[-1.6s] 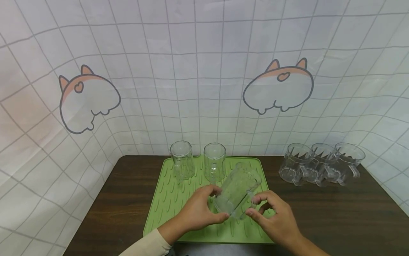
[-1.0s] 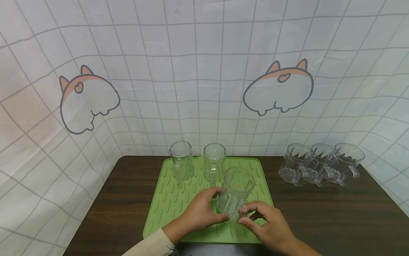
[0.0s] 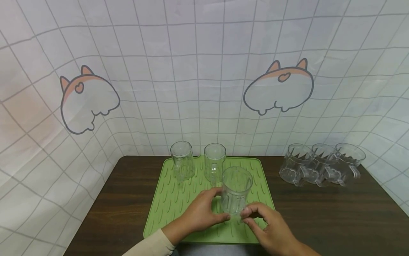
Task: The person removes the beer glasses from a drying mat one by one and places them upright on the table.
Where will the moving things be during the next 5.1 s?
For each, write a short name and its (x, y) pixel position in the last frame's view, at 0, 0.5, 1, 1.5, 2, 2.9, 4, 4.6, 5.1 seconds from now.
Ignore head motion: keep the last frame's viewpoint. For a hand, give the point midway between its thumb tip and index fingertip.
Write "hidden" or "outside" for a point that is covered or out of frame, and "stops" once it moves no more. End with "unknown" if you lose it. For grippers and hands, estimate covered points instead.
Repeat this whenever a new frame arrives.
clear glass beer mug: (236, 191) (249, 189) (266, 187) (279, 186) (295, 188) (318, 189) (356, 195) (364, 196) (366, 195)
left hand: (226, 199) (211, 198) (193, 201) (178, 204) (166, 211) (162, 214) (162, 214) unknown
right hand: (242, 214) (254, 211) (271, 209) (284, 207) (302, 209) (328, 210) (364, 211) (372, 211) unknown

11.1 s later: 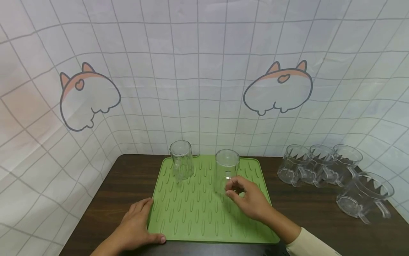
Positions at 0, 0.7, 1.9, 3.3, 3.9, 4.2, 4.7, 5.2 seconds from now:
clear glass beer mug: (227, 172) (238, 177) (238, 180) (234, 185) stops
left hand: (161, 213) (161, 213) (176, 196) (205, 182) (214, 176) (218, 175) (220, 175) (217, 178)
right hand: (226, 188) (238, 195) (241, 198) (239, 200) (239, 200) (238, 201) (237, 201) (241, 193)

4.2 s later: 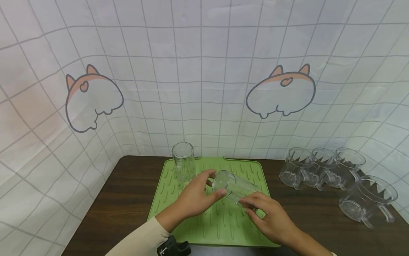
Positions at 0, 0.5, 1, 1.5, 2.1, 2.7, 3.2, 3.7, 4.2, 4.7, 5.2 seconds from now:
clear glass beer mug: (235, 188) (233, 188) (234, 186) (235, 184) (235, 181) (237, 183) (235, 184) (234, 184) (236, 184) (253, 183) (266, 185)
left hand: (220, 177) (222, 177) (219, 180) (218, 182) (218, 185) (223, 190) (224, 192) (224, 190) (225, 191) (213, 197) (199, 199)
right hand: (240, 203) (239, 204) (244, 195) (251, 190) (251, 193) (247, 198) (241, 200) (236, 204) (239, 205) (253, 204) (269, 206)

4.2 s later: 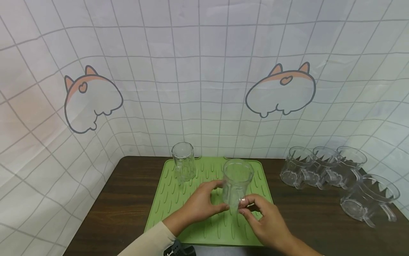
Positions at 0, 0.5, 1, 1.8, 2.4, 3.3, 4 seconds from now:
clear glass beer mug: (236, 184) (253, 183) (267, 185) (287, 188) (305, 192) (328, 199) (337, 200)
left hand: (225, 191) (213, 197) (199, 199) (175, 203) (163, 211) stops
right hand: (239, 205) (254, 204) (269, 205) (290, 210) (307, 213) (332, 217) (340, 216)

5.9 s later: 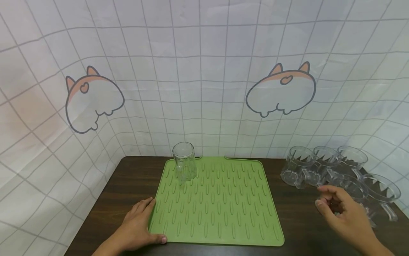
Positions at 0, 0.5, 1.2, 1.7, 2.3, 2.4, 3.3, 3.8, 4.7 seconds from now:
right hand: (313, 192) (280, 181) (252, 175) (235, 176) (222, 175) (220, 174) (202, 173) (192, 174) (182, 174)

